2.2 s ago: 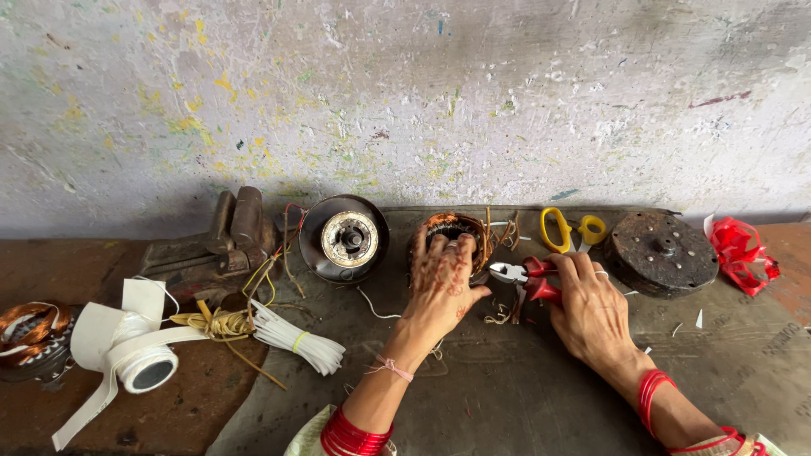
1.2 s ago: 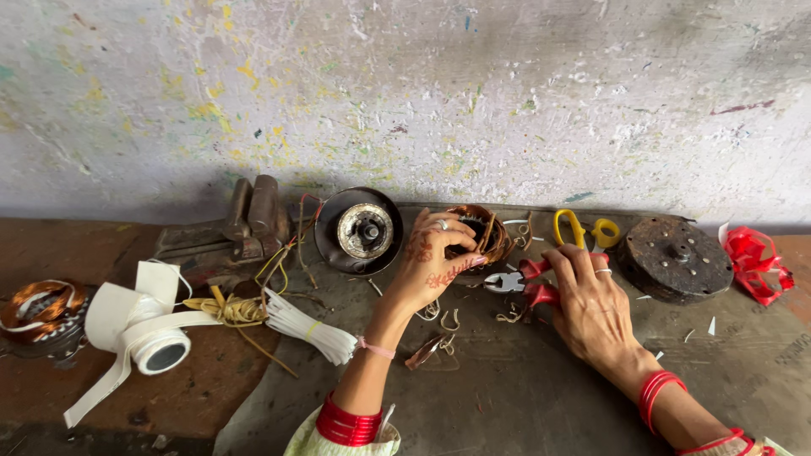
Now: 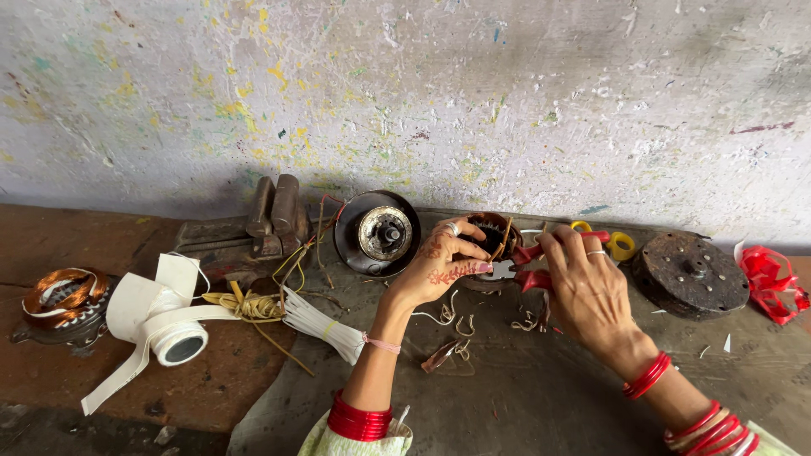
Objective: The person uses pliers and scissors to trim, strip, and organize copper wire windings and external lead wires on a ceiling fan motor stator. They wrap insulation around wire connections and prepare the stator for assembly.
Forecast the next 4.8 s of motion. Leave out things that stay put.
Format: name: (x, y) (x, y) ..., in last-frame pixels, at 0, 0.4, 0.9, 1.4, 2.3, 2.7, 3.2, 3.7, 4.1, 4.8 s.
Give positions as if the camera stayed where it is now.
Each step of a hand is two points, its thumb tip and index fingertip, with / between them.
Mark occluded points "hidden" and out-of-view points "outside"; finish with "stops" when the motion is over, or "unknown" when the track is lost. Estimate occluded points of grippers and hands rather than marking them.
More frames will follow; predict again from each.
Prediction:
left hand: (490, 273)/(488, 260) (490, 275)/(488, 259) (489, 274)/(488, 259) (499, 271)/(486, 252) (494, 261)/(491, 243) stops
right hand: (548, 282)/(547, 232) (548, 267)/(542, 228) (536, 272)/(551, 243) (539, 269)/(552, 245) (548, 263)/(543, 222) (547, 257)/(552, 228) (551, 265)/(549, 225) (542, 263)/(546, 225) (548, 262)/(548, 225) (550, 272)/(547, 222)

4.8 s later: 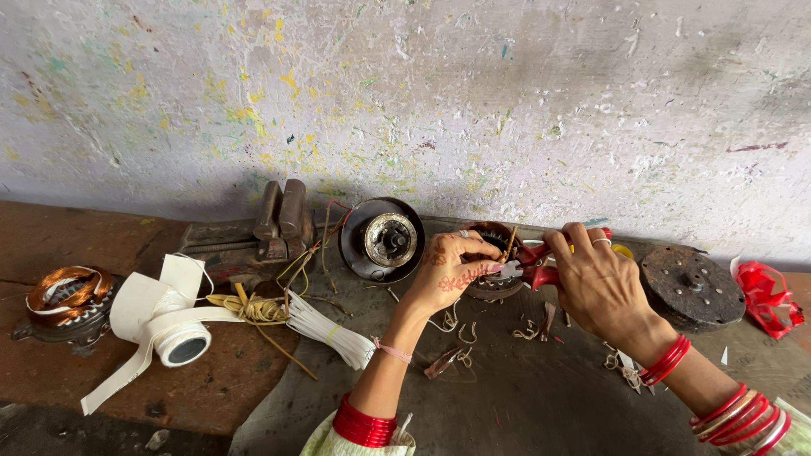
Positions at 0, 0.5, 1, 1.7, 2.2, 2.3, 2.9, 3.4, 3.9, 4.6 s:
right hand: (553, 279)/(551, 231) (546, 274)/(562, 245) (554, 289)/(564, 249) (554, 284)/(565, 251) (561, 293)/(556, 239) (565, 292)/(563, 247) (563, 292)/(559, 243) (564, 291)/(556, 239) (553, 296)/(563, 260) (551, 295)/(566, 269)

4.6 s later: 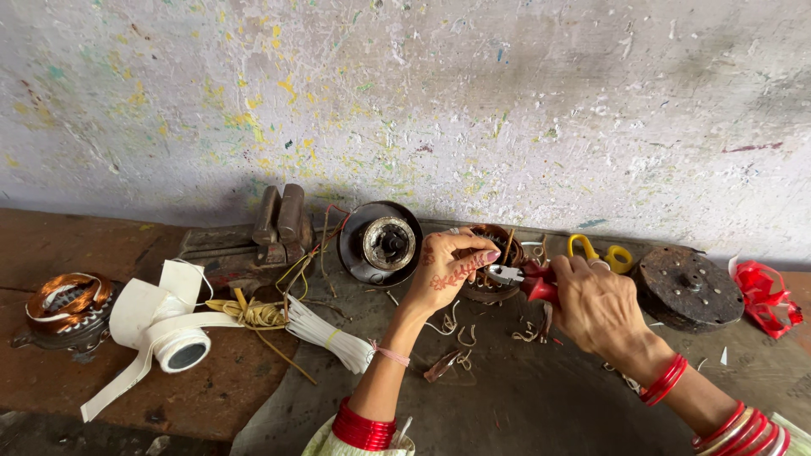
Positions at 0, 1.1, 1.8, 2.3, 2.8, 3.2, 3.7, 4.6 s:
red-handled pliers: (533, 280) (541, 268) (541, 269) (540, 276) (544, 272) stops
left hand: (497, 255)/(498, 253) (499, 259)/(498, 250) (495, 253)/(495, 247) (493, 249)/(497, 245) (502, 277)/(500, 268) (500, 279)/(501, 268) (501, 277)/(503, 266) (506, 279)/(507, 272)
right hand: (549, 296)/(562, 270) (564, 290)/(559, 238) (563, 294)/(561, 241) (556, 292)/(568, 267) (559, 292)/(563, 248) (563, 282)/(561, 235) (557, 276)/(563, 249) (560, 289)/(564, 240)

